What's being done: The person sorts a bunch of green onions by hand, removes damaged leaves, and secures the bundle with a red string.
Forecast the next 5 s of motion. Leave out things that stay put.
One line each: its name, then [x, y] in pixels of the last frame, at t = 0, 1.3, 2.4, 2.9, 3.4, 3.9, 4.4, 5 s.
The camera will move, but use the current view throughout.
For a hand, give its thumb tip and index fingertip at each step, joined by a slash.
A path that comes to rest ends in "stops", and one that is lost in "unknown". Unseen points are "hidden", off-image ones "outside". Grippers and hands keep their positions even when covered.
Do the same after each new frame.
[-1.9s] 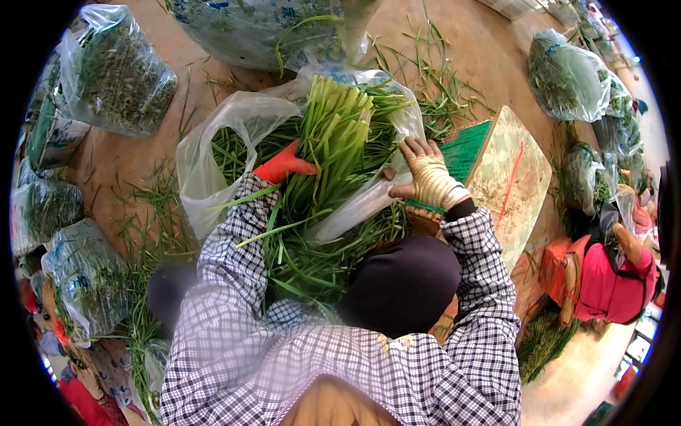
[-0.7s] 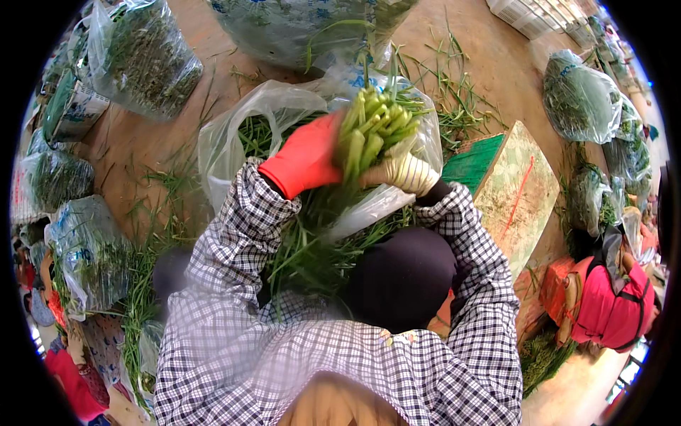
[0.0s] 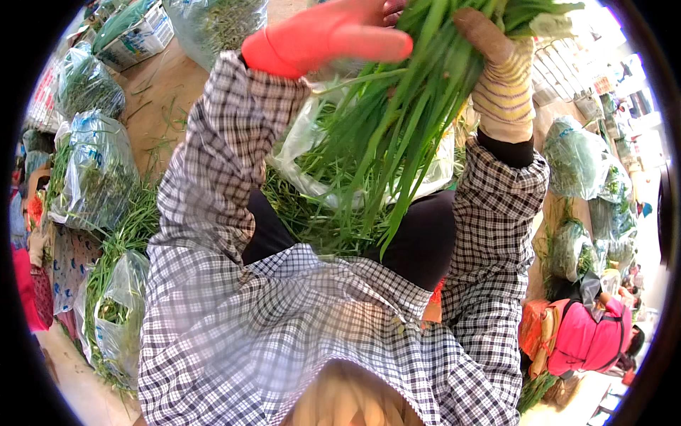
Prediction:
large bunch of green onions: [426, 85] [374, 146] [438, 161] [496, 203] [318, 181] [315, 165] [303, 166] [320, 165]
left hand: [423, 97]/outside [350, 149]/[399, 139] [421, 226]/[431, 173] [463, 251]/[490, 226] [313, 242]/[332, 218] [328, 222]/[333, 185] [323, 217]/[325, 186] [334, 225]/[336, 173]
right hand: [465, 7]/outside [382, 169]/[381, 134] [458, 177]/[442, 155] [538, 241]/[536, 205] [553, 144]/[550, 117] [491, 166]/[470, 148] [459, 115]/[450, 111] [467, 96]/[465, 90]

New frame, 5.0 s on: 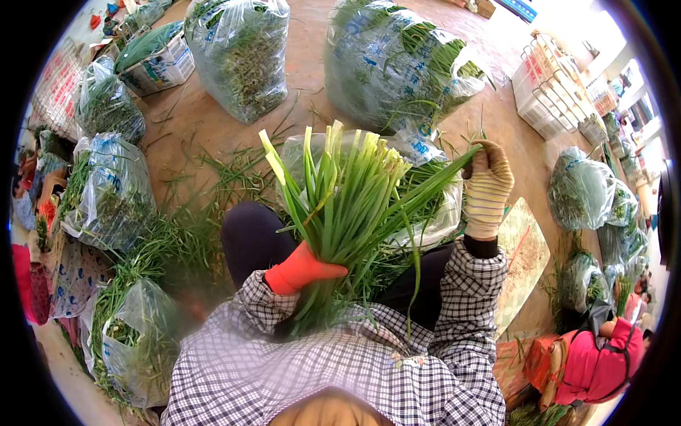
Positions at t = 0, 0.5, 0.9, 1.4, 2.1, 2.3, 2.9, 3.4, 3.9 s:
large bunch of green onions: [335, 218] [328, 216] [300, 213] [295, 210] [299, 209] [318, 215] [321, 211] [305, 213] [301, 213]
left hand: [347, 274]/[349, 225] [318, 273]/[339, 245] [290, 263]/[326, 239] [279, 268]/[318, 221] [301, 250]/[324, 208] [323, 250]/[341, 227] [321, 259]/[341, 230] [296, 263]/[322, 206] [292, 264]/[337, 243]
right hand: [472, 150]/[470, 144] [515, 142]/[504, 135] [466, 189]/[463, 166] [364, 189]/[359, 170] [365, 165]/[360, 158] [362, 164]/[358, 162] [379, 194]/[375, 175] [381, 187]/[377, 178] [401, 160]/[386, 166]

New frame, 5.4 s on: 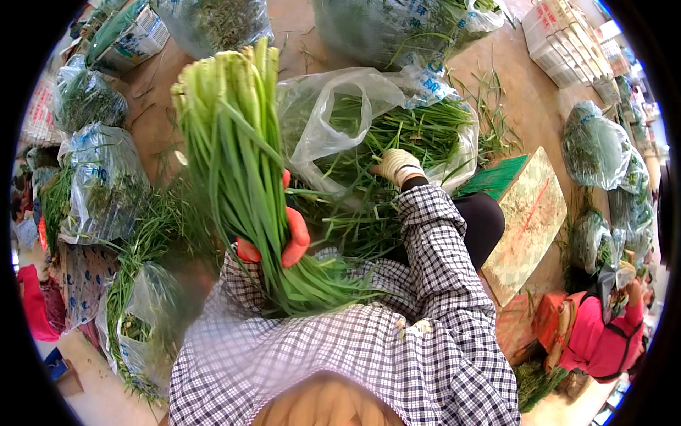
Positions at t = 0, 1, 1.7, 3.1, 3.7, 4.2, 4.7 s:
large bunch of green onions: [245, 181] [260, 176] [263, 164] [356, 173] [336, 184] [328, 180] [326, 181]
few green onion stalks: hidden hidden [436, 119] [544, 231] stops
left hand: [252, 249]/[286, 168] [260, 239]/[293, 160] [264, 224]/[293, 157] [333, 238]/[375, 205] [310, 232]/[346, 214] [315, 229]/[342, 208] [327, 242]/[347, 189]
right hand: [371, 172]/[386, 170] [419, 156]/[429, 155] [453, 82]/[451, 83] [513, 165]/[522, 142] [421, 143]/[420, 115] [596, 182]/[596, 155] [444, 122]/[437, 113]

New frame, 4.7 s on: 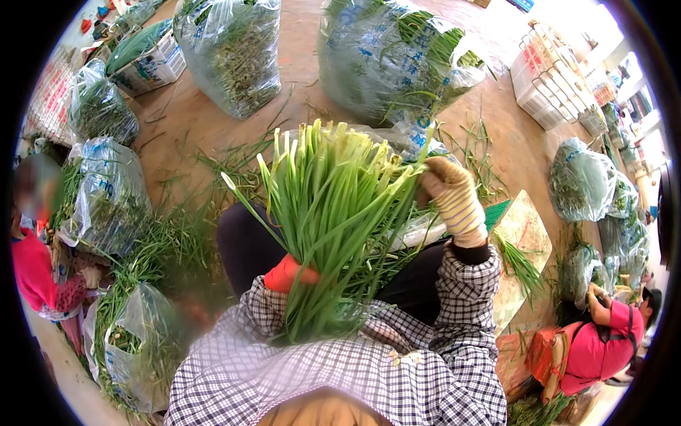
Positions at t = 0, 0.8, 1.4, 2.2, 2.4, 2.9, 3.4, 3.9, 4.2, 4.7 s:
large bunch of green onions: [325, 224] [312, 203] [307, 204] [312, 205] [319, 207] [306, 212] [320, 210] [320, 207] [299, 202] [296, 206]
handful of green onions: hidden hidden hidden hidden hidden hidden hidden hidden [372, 211] [454, 206]
left hand: [322, 276]/[343, 233] [319, 245]/[336, 214] [304, 249]/[327, 210] [315, 241]/[336, 228] [320, 239]/[341, 226] [300, 257]/[327, 220] [317, 262]/[342, 224] [322, 257]/[338, 212] [295, 243]/[328, 194] [302, 244]/[319, 200]
right hand: [428, 175]/[422, 167] [387, 198]/[384, 197] [428, 195]/[433, 190] [457, 174]/[442, 153] [402, 175]/[393, 163] [456, 173]/[456, 170] [381, 153]/[376, 144] [381, 150]/[373, 137] [401, 156]/[386, 150] [489, 136]/[486, 135]

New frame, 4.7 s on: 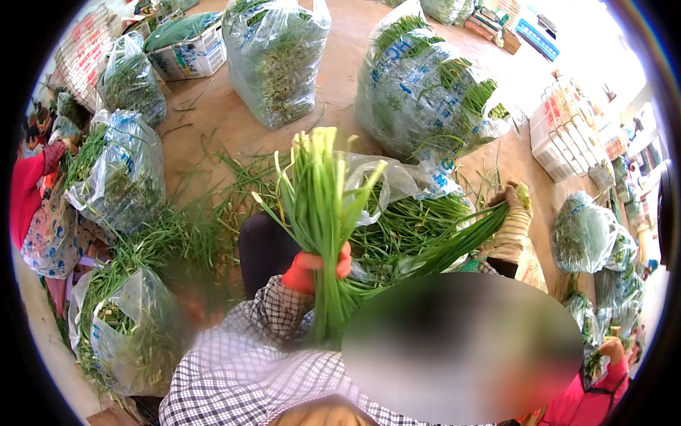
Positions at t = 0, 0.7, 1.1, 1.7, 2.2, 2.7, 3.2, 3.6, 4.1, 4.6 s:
large bunch of green onions: [322, 224] [335, 231] [333, 231] [340, 232] [319, 227] [333, 231] [345, 231] [362, 241] [374, 248] [350, 244]
handful of green onions: [463, 243] [469, 219] [389, 233] [406, 237] [489, 233] [495, 254] [605, 279] [521, 310] [518, 303] [518, 303]
left hand: [324, 260]/[344, 221] [332, 272]/[360, 241] [333, 272]/[359, 242] [353, 273]/[363, 240] [327, 266]/[334, 220] [341, 272]/[353, 227] [342, 277]/[356, 232] [356, 288]/[372, 246] [369, 296]/[382, 275] [347, 292]/[368, 270]
right hand: [502, 183]/[498, 181] [543, 184]/[541, 179] [379, 238]/[379, 229] [390, 200]/[393, 195] [528, 200]/[520, 195] [558, 219]/[552, 212] [623, 266]/[625, 261] [495, 278]/[509, 267] [433, 234]/[428, 225] [456, 228]/[459, 217]

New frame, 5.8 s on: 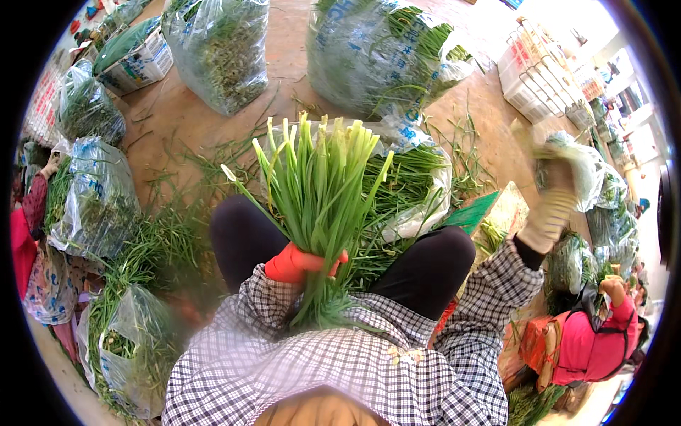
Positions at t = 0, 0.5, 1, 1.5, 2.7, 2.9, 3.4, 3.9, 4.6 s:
large bunch of green onions: [319, 213] [320, 214] [313, 206] [321, 210] [322, 210] [321, 210] [327, 216] [299, 199] [314, 170]
handful of green onions: hidden [375, 210] [378, 217] [435, 205] [373, 203] [373, 203] [371, 205] [352, 223] [357, 232]
left hand: [330, 264]/[341, 239] [332, 260]/[351, 217] [332, 243]/[345, 208] [334, 254]/[345, 225] [324, 262]/[344, 236] [310, 248]/[346, 231] [316, 246]/[353, 233] [322, 236]/[336, 199] [345, 191]/[344, 175]
right hand: [553, 190]/[550, 169] [402, 164]/[389, 157] [403, 164]/[397, 162] [436, 155]/[440, 149] [375, 154]/[368, 152] [380, 151]/[369, 155] [382, 165]/[366, 153] [373, 171]/[368, 157] [363, 179]/[365, 166]

